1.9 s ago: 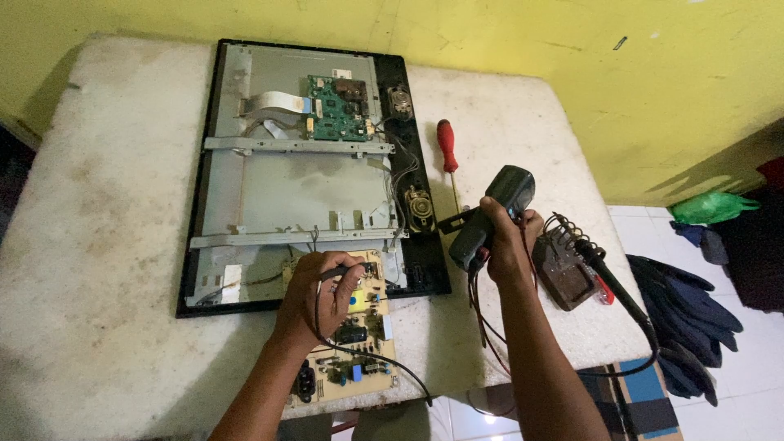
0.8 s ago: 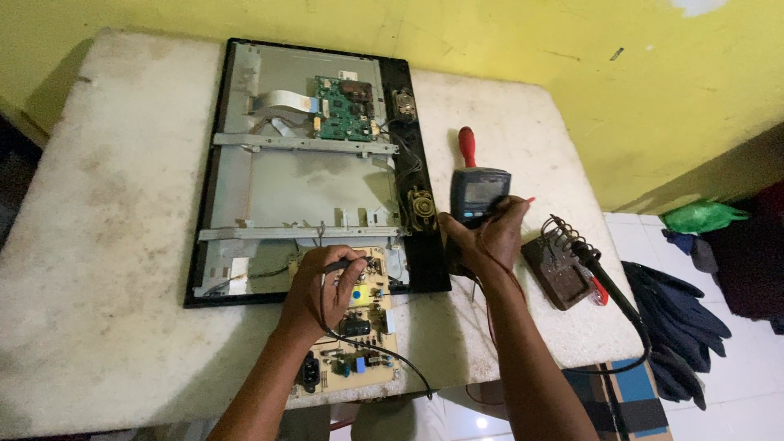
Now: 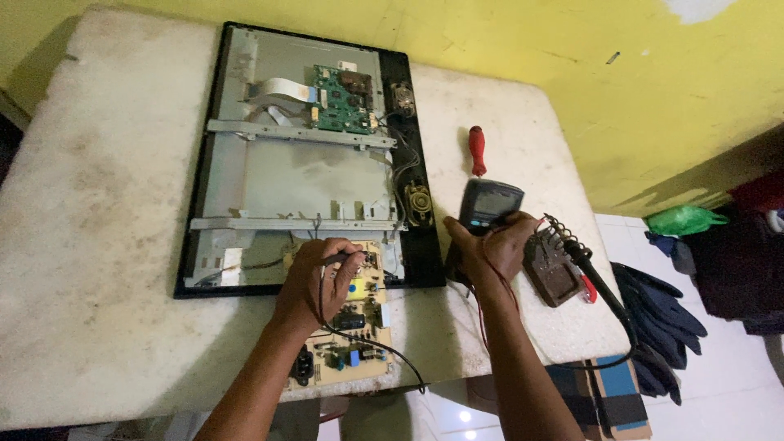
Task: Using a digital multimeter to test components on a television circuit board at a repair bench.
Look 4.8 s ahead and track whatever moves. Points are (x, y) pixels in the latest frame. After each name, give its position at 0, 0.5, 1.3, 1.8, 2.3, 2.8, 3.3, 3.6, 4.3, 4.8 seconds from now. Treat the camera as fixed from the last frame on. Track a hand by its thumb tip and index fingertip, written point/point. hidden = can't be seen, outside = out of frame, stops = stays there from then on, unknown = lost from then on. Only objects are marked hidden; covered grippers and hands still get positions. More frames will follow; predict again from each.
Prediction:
red test probe: (529, 225) hidden hidden (428, 270) (420, 272) (416, 268) stops
red-handled long screwdriver: (479, 169) (488, 170) (513, 177) stops
right hand: (453, 220)/(511, 216) (477, 226)/(508, 232) (501, 242)/(527, 233) (416, 266)/(425, 261) (404, 264)/(419, 262) (403, 263)/(415, 263) (395, 266)/(406, 263) stops

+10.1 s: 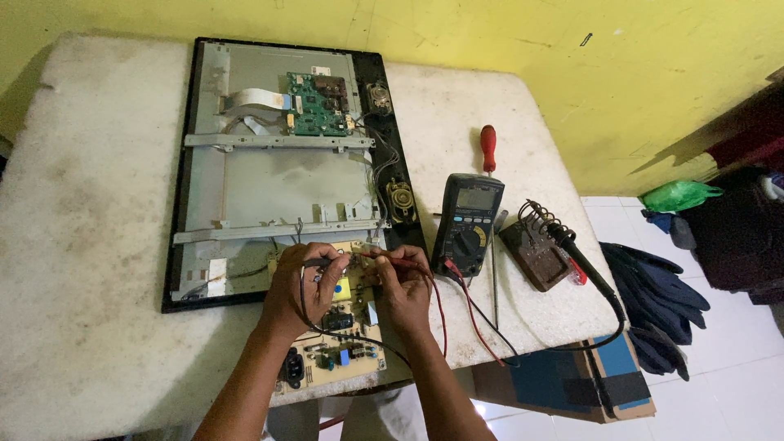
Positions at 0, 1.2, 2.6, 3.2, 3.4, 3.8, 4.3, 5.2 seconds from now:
black test probe: (317, 262) (228, 262) (229, 271) (211, 320) (200, 349) outside outside outside
red test probe: (394, 261) (403, 257) (404, 262) (405, 291) (400, 294) (396, 294) (384, 308) (354, 345)
beige and green power supply board: (330, 315) (330, 315) (330, 315) (330, 315) (330, 315) (330, 315) (330, 315) (302, 307)
left hand: (344, 256)/(337, 263) (230, 258)/(227, 259) (235, 266)/(233, 262) (221, 314)/(228, 305) (214, 339)/(223, 332) outside/(279, 432) (306, 411)/(288, 373) (270, 395)/(285, 364)
right hand: (384, 256)/(394, 256) (389, 253)/(403, 253) (391, 255)/(404, 254) (404, 295)/(407, 293) (394, 299)/(394, 299) (394, 298)/(388, 295) (402, 332)/(387, 312) (337, 377)/(335, 350)

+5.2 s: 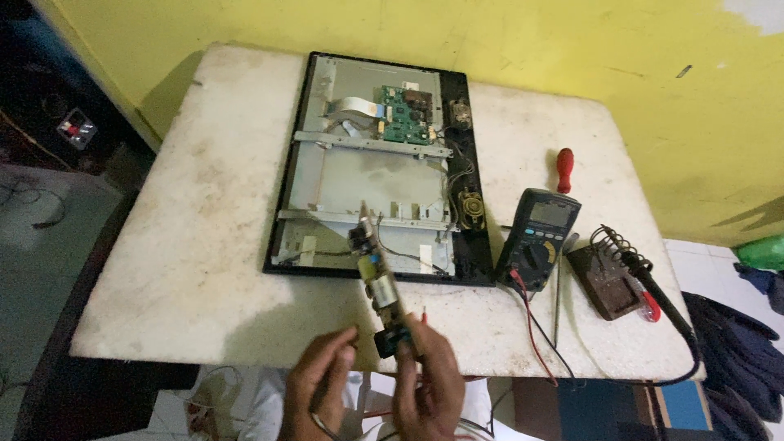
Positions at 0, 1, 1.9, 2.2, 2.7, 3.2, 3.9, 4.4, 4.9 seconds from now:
black test probe: (321, 392) (268, 366) (319, 325) (317, 333) (312, 340) (319, 288) (380, 275) (376, 279) (383, 277)
red test probe: (424, 322) (423, 331) (455, 312) (452, 317) (452, 317) (469, 322) (465, 299) stops
beige and green power supply board: (381, 284) (336, 316) (383, 289) (382, 305) stops
left hand: (346, 353)/(357, 333) (285, 338)/(285, 310) (336, 308)/(336, 283) (335, 316)/(338, 290) (330, 326)/(327, 298) (329, 282)/(329, 263) (398, 271)/(395, 260) (399, 269)/(397, 256) (396, 276)/(397, 267)
right hand: (406, 347)/(408, 323) (378, 354)/(386, 341) (421, 332)/(435, 323) (424, 343)/(427, 336) (417, 347)/(421, 336) (466, 337)/(452, 326) (452, 298)/(460, 294) stops

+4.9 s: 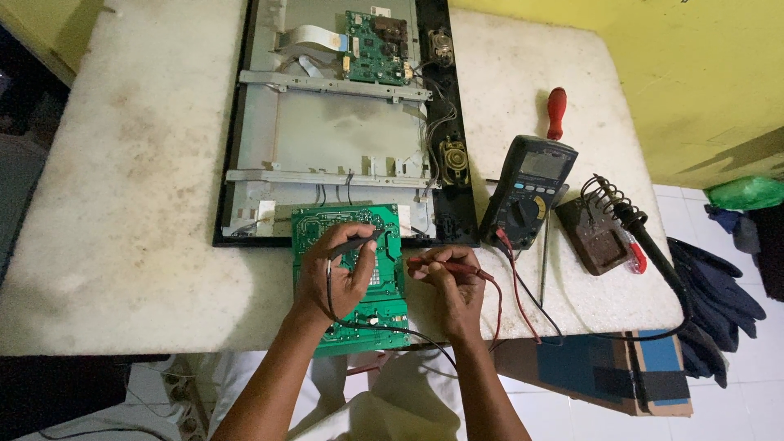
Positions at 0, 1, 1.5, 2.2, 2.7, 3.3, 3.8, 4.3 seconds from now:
black test probe: (354, 244) (355, 245) (359, 246) (360, 248) (360, 246) (360, 246) (359, 247) (353, 267)
left hand: (369, 241)/(371, 231) (368, 248)/(368, 241) (378, 243)/(379, 236) (379, 246)/(378, 239) (380, 244)/(379, 236) (382, 244)/(379, 236) (379, 241)/(380, 233) (373, 264)/(372, 258)

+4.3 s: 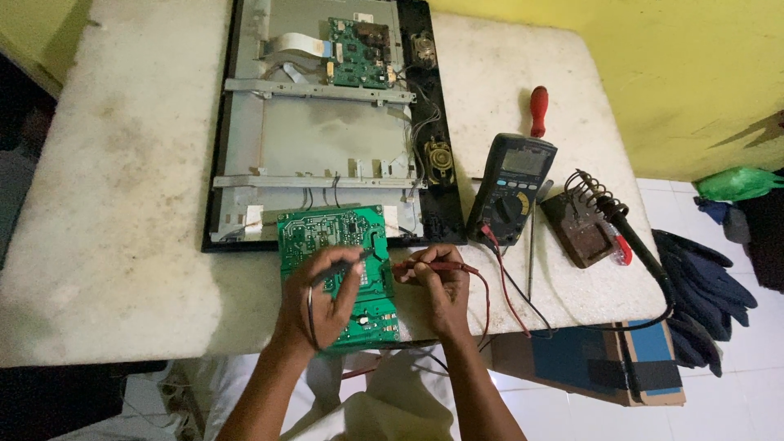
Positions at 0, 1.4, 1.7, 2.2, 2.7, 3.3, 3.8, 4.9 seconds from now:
black test probe: (339, 267) (362, 331) stops
left hand: (359, 263)/(358, 258) (371, 326)/(374, 318) stops

